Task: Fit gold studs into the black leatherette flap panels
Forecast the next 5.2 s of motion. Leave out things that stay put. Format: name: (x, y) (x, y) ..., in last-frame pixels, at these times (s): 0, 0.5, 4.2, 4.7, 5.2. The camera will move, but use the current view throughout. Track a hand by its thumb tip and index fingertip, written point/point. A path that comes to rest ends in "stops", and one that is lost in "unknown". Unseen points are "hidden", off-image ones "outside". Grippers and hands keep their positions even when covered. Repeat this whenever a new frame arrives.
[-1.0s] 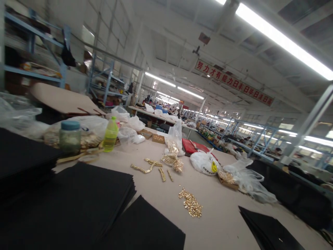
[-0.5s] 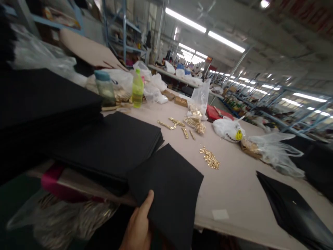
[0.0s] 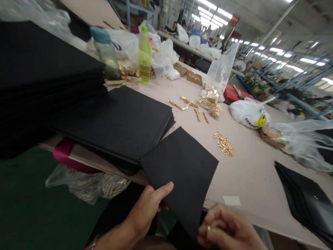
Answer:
black leatherette panel: (180, 174) (178, 175) (185, 173) stops
small gold stud: (208, 228) (183, 175) hidden hidden hidden
left hand: (173, 183)/(174, 188) (172, 184)/(166, 208) (177, 195)/(192, 182) (182, 195)/(193, 184) (184, 195)/(193, 184)
right hand: (201, 216)/(200, 215) (182, 175)/(182, 176) (219, 143)/(215, 142) (196, 177)/(196, 175) (193, 177)/(192, 176)

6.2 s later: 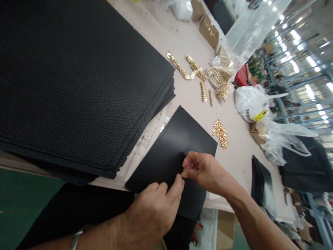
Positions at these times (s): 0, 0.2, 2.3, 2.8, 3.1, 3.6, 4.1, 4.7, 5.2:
black leatherette panel: (176, 158) (175, 156) (229, 199) (270, 188) (278, 189) (312, 221) hidden hidden hidden
black leatherette panel: (78, 80) (78, 80) (78, 80) (78, 80) (78, 80) (78, 80) (78, 80) (78, 80) (76, 140)
small gold stud: hidden hidden (258, 209) (280, 192) hidden hidden hidden hidden hidden
small gold stud: hidden hidden hidden hidden hidden hidden hidden (82, 101) (43, 109)
right hand: (185, 173)/(185, 171) (186, 173)/(185, 170) (283, 242)/(272, 225) (307, 212)/(312, 212) (263, 183)/(270, 180) (220, 200)/(216, 187) (105, 249)/(102, 248) (68, 88)/(84, 79) (60, 106)/(46, 105)

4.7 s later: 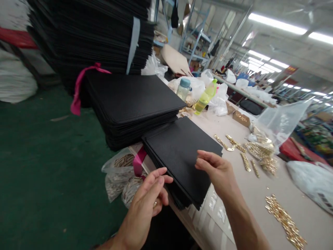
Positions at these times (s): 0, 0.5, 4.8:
black leatherette panel: (185, 154) (175, 179) (225, 225)
small gold stud: (197, 164) (185, 164) hidden
left hand: (162, 175)/(165, 171) (163, 176)/(166, 174) outside/(233, 245)
right hand: (197, 160)/(197, 155) (190, 164)/(185, 163) (278, 215)/(273, 216)

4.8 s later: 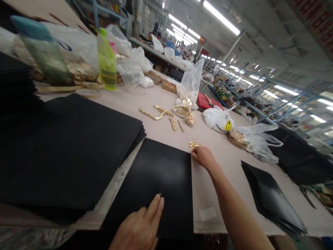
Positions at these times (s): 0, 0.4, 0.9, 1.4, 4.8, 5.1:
black leatherette panel: (156, 191) (153, 190) (152, 189) (152, 188) hidden (275, 195)
left hand: (142, 233)/(162, 202) (151, 228)/(164, 205) stops
right hand: (194, 154)/(193, 156) (182, 170)/(182, 171) (163, 197)/(161, 202) (163, 195)/(164, 197) unknown

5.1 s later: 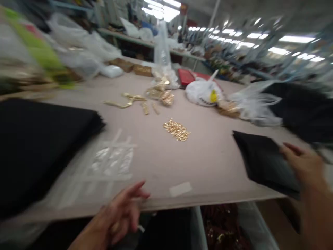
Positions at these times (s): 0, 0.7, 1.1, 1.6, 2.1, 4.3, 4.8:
black leatherette panel: (265, 160) (203, 166) stops
black leatherette panel: (42, 146) (42, 146) (42, 146) (42, 146) (42, 146) (129, 170) (133, 174)
left hand: (119, 188)/(148, 179) outside/(75, 188) outside/(46, 238) outside outside (56, 230)/(82, 182) unknown
right hand: (278, 147)/(280, 147) outside outside outside outside (89, 168)/(96, 159) (174, 144)/(173, 141)

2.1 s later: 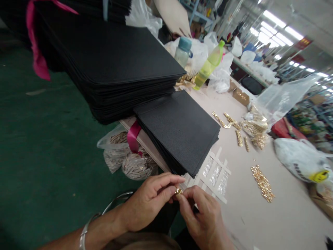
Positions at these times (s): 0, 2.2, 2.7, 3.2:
black leatherette panel: (180, 128) (209, 176) (207, 180) (205, 182)
left hand: (179, 187)/(187, 183) (197, 199)/(231, 187) unknown
right hand: (182, 198)/(180, 203) (244, 184)/(245, 179) (269, 196)/(263, 190) (271, 195)/(265, 193)

